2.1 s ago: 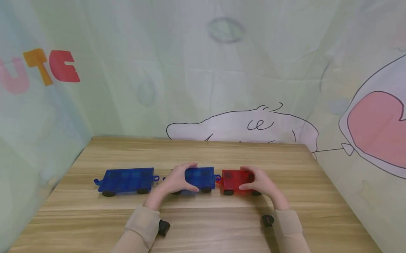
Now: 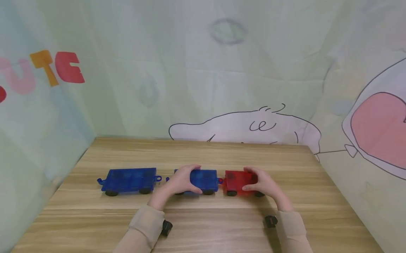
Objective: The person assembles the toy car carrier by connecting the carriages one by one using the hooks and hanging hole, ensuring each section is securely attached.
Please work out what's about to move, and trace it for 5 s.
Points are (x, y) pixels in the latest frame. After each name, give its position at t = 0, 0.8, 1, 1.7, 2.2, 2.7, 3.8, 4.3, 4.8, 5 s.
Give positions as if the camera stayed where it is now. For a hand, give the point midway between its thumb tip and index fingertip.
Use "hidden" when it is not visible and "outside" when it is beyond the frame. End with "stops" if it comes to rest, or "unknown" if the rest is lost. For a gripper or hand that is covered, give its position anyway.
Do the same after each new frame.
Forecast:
left hand: (195, 178) (193, 178) (189, 176) (156, 165) (143, 172) (141, 176) (142, 176) (145, 175) stops
right hand: (235, 177) (231, 175) (226, 173) (204, 173) (197, 176) stops

